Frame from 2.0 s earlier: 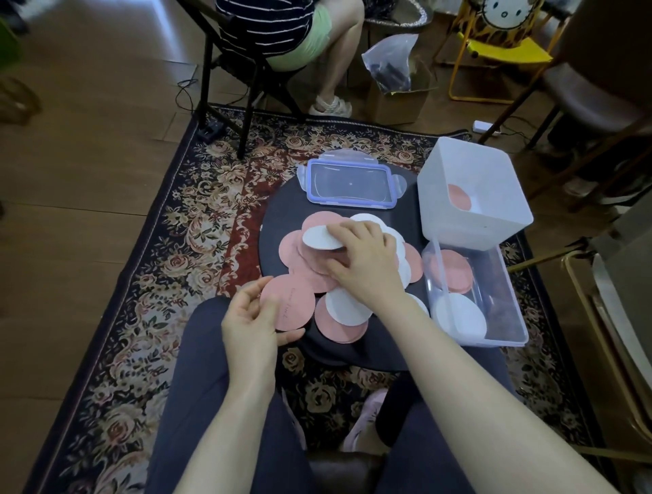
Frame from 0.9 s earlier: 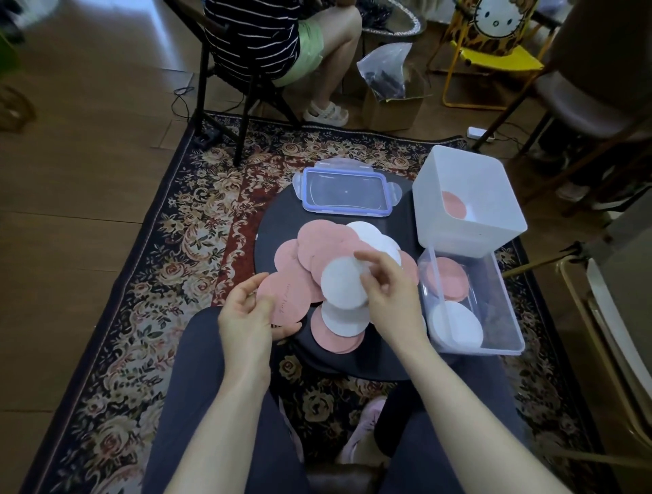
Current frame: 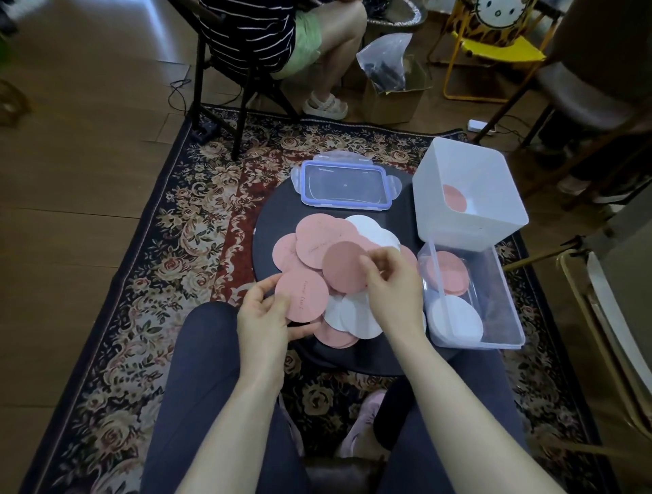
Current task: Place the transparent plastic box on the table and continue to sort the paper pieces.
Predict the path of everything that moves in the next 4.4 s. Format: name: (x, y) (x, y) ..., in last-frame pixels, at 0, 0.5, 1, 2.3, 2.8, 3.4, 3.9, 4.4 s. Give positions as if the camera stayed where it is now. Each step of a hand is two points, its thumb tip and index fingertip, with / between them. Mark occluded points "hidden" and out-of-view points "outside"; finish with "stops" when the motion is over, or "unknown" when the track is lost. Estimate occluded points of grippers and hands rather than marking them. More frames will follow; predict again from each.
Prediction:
pink paper circle: (302, 294) (324, 308) (321, 306) (363, 305) (365, 308) (459, 296) (448, 266) (445, 272)
pink paper circle: (346, 267) (328, 306) (325, 305) hidden hidden hidden hidden hidden
left hand: (285, 291)/(288, 278) (310, 302)/(310, 285) (309, 302)/(308, 282) (346, 308)/(363, 290) (344, 309)/(348, 277) (438, 299)/(440, 264) (456, 341)/(454, 338) (451, 339)/(458, 315)
right hand: (363, 257)/(362, 263) (352, 262)/(371, 246) (350, 265)/(373, 243) (375, 313)/(374, 300) (384, 317)/(379, 286) (489, 304)/(494, 291) (474, 257)/(467, 251) (470, 258)/(465, 247)

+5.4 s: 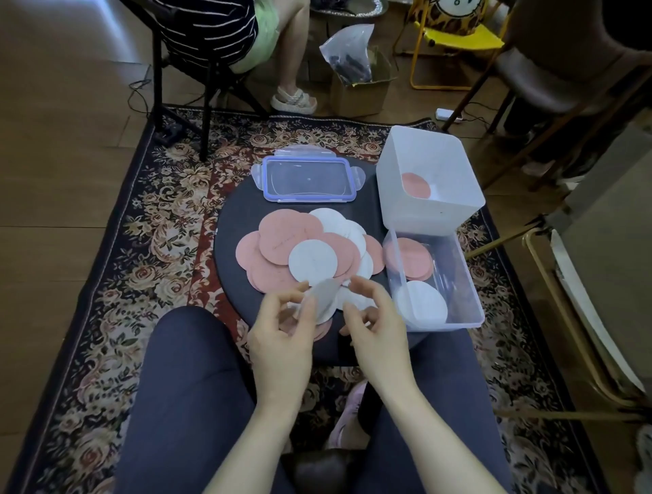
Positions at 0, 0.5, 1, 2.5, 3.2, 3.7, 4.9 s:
white paper circle: (320, 300) (274, 301) (264, 300) (270, 306) (313, 307) (319, 307) (425, 305)
white paper circle: (313, 262) (311, 261) (314, 279) (270, 305) hidden hidden hidden
white paper circle: (310, 306) (310, 306) (310, 306) (322, 311) hidden hidden hidden
left hand: (311, 293)/(308, 301) (259, 301)/(250, 278) (248, 300)/(244, 284) (255, 304)/(251, 293) (299, 313)/(295, 299) (300, 305)/(298, 309) (418, 274)/(423, 280)
right hand: (347, 303)/(346, 281) (303, 279)/(322, 234) (337, 275)/(339, 283) (342, 310)/(335, 315) (336, 313)/(321, 299) (342, 313)/(328, 301) (436, 328)/(474, 284)

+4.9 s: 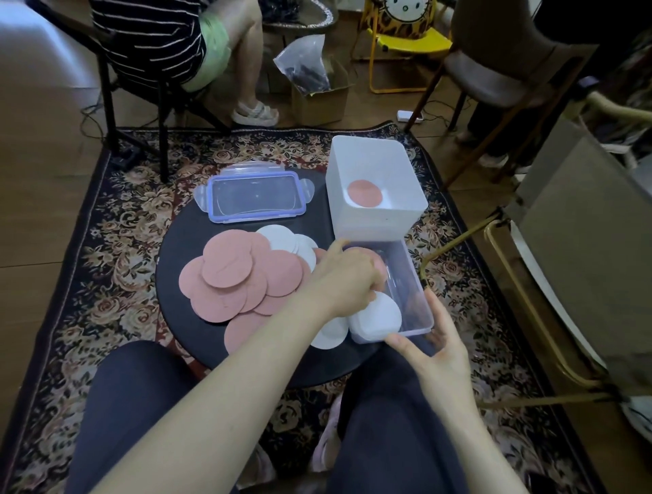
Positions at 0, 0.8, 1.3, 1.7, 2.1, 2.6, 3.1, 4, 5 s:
pink paper circle: (246, 332) (246, 332) (246, 332) (246, 332) (248, 346) (206, 353) (183, 353) (170, 332) (198, 329)
pink paper circle: hidden hidden hidden hidden hidden (260, 347) (265, 346) (196, 323) hidden
pink paper circle: hidden hidden hidden hidden hidden hidden hidden (218, 261) (261, 319)
left hand: (368, 283)/(375, 289) (305, 310)/(308, 284) (270, 361)/(245, 317) (264, 358)/(242, 311) (262, 363)/(241, 323) (206, 340)/(204, 337) (187, 350)/(176, 337) (189, 324)/(183, 312) (218, 321)/(214, 304)
right hand: (386, 339)/(421, 288) (376, 337)/(401, 299) (285, 370)/(280, 337) (266, 348)/(277, 317) (269, 344)/(285, 339) (257, 339)/(273, 327) (249, 361)/(281, 322) (231, 272)/(241, 263) (279, 304)/(274, 311)

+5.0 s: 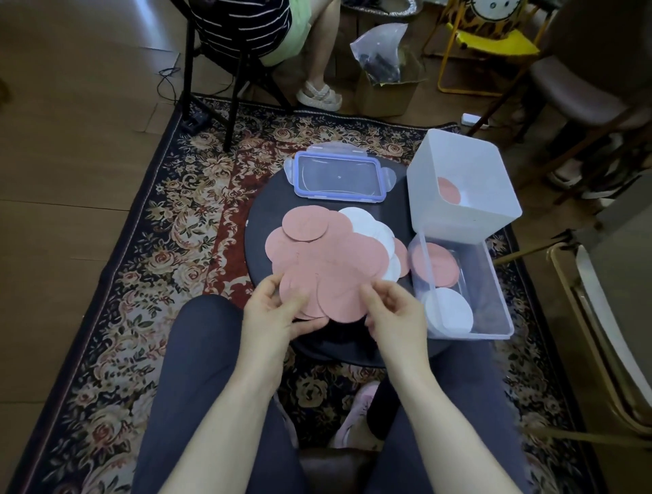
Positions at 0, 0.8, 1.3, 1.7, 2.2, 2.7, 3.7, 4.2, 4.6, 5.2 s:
pink paper circle: (304, 291) (352, 321) (357, 318) (365, 314) (429, 304) (477, 269) (438, 261) stops
left hand: (305, 289)/(303, 272) (339, 322)/(343, 306) (343, 320)/(345, 317) (350, 314)/(360, 315) (417, 303)/(426, 313) (454, 314)/(449, 284) (444, 328)/(448, 300) (345, 302)/(337, 268) (317, 280)/(271, 248) (314, 283)/(276, 258)
right hand: (362, 284)/(358, 289) (367, 329)/(369, 320) (371, 326)/(376, 322) (390, 315)/(395, 311) (449, 334)/(444, 325) (499, 279)/(500, 283) (447, 286)/(444, 277) (425, 310)/(419, 292) (349, 298)/(347, 272) (322, 274)/(339, 252)

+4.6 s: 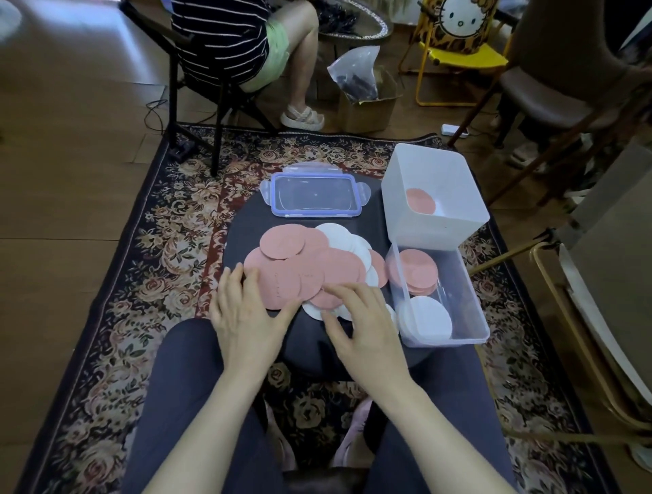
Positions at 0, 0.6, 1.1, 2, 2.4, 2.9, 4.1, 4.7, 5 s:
pink paper circle: (276, 285) (275, 291) (279, 292) (269, 310) (268, 313) (273, 315) (337, 327) (333, 326) (342, 319)
pink paper circle: (307, 277) (303, 277) (322, 285) (285, 314) (278, 316) (278, 316) hidden hidden hidden
left hand: (297, 297)/(251, 268) (292, 301)/(256, 278) (289, 306)/(257, 277) (268, 308)/(268, 303) (265, 312)/(261, 302) (267, 313)/(262, 302) (324, 331)/(332, 311) (316, 331)/(322, 320) (332, 322)/(339, 320)
right hand: (326, 313)/(322, 287) (301, 290)/(317, 268) (333, 290)/(345, 296) (317, 299)/(321, 302) (281, 278)/(288, 261) (298, 277)/(297, 263) (351, 333)/(350, 326) (352, 337)/(347, 320) (368, 331)/(369, 313)

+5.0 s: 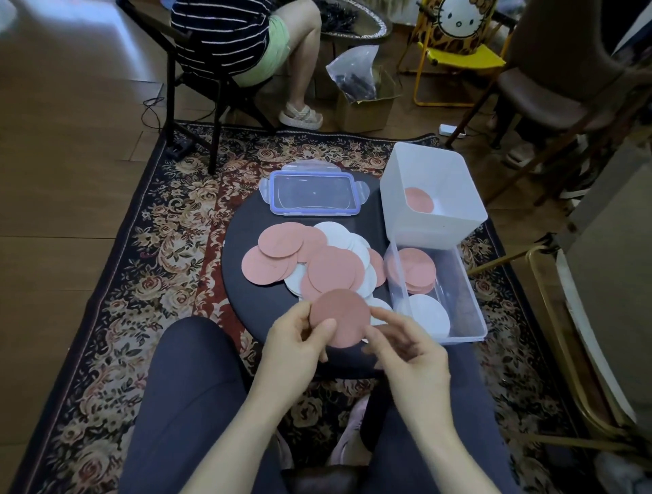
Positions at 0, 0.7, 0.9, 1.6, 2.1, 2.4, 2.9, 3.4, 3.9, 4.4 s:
pink paper circle: (339, 318) (435, 273) (417, 264) (409, 267) stops
pink paper circle: (331, 270) (331, 270) (331, 270) (331, 270) (331, 270) (331, 270) (331, 270) (329, 270) (322, 285) (309, 309)
left hand: (329, 320)/(336, 318) (429, 344)/(419, 305) (417, 342)/(417, 316) (415, 339)/(416, 318) (415, 338)/(418, 315) (413, 338)/(417, 316) (368, 318)/(363, 285) (307, 330)/(300, 303) (307, 331)/(301, 307) (304, 308)/(300, 294)
right hand: (366, 329)/(367, 311) (462, 273)/(462, 265) (442, 259)/(440, 253) (438, 281)/(438, 254) (430, 283)/(425, 263) (429, 285)/(423, 260) (402, 296)/(396, 273) (329, 297)/(328, 268) (349, 273)/(340, 268) (335, 295)/(327, 303)

